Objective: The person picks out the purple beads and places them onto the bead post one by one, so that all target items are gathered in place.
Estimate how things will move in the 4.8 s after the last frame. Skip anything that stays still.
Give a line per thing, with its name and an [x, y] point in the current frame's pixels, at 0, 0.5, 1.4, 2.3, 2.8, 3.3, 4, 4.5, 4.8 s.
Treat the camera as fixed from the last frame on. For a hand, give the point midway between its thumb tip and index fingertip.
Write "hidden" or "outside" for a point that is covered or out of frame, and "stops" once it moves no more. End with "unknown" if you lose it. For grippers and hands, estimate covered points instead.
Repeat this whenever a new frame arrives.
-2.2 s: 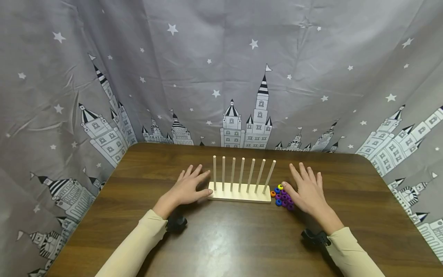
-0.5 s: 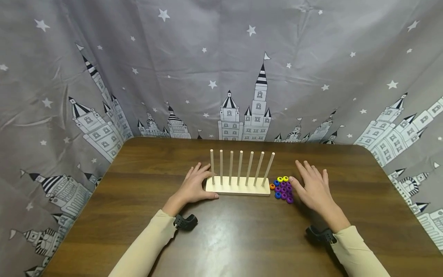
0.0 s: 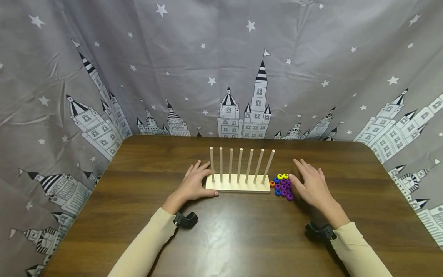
purple bead: [289, 182] [289, 182] [289, 182] [288, 182] [289, 182] [292, 181] [290, 181] [283, 176] [281, 165]
right hand: [284, 167] [281, 171] [282, 178] [280, 182] [280, 181] [281, 180] [280, 180] [273, 176] [270, 166]

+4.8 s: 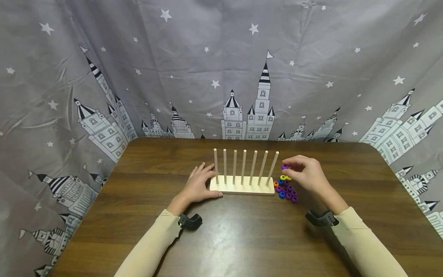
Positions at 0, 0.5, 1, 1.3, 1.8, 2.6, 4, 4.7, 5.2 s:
purple bead: [285, 167] [282, 149] [269, 136] [256, 137] [239, 135] [219, 141] [215, 148] stops
right hand: [274, 167] [272, 149] [258, 138] [246, 138] [229, 138] [208, 144] [205, 151] stops

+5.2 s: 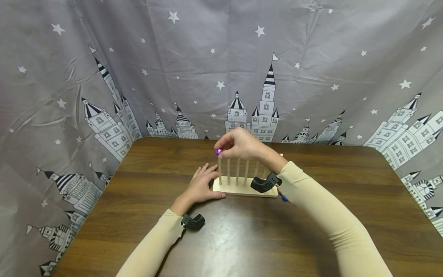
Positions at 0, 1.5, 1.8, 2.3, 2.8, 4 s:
purple bead: [219, 152] [220, 182] stops
right hand: [209, 154] [216, 145] [235, 141] [264, 144] [276, 163] [288, 187]

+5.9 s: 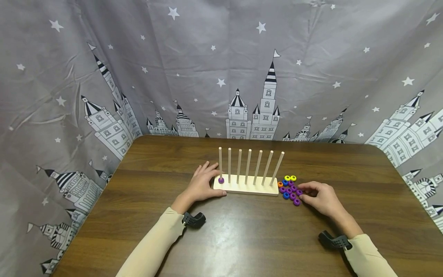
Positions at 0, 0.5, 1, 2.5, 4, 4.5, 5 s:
purple bead: [299, 192] [299, 192] [301, 190] [303, 187] [300, 161] [296, 144] [285, 135]
right hand: [290, 192] [289, 192] [291, 190] [293, 187] [290, 162] [285, 145] [274, 136]

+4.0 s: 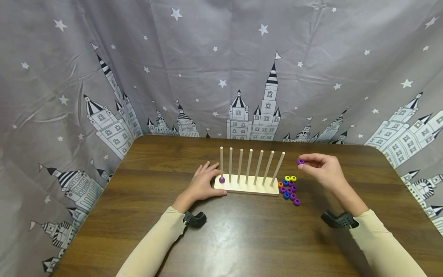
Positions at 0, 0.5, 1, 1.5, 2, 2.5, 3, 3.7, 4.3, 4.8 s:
purple bead: [300, 162] [296, 144] [286, 135] [263, 135] [241, 136] [227, 138] [222, 142] [221, 144] [221, 147] [221, 149]
right hand: [291, 162] [286, 145] [275, 136] [253, 136] [232, 137] [218, 140] [213, 144] [213, 147] [213, 149] [212, 151]

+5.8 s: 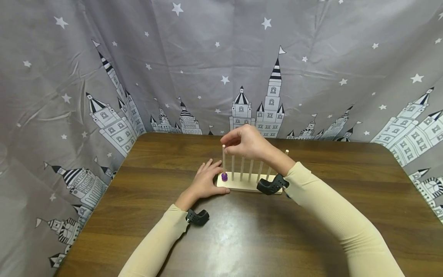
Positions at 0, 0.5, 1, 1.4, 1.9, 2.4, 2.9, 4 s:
right hand: [215, 148] [217, 143] [249, 134] [273, 141] [287, 162] [291, 180] [291, 193] [291, 196]

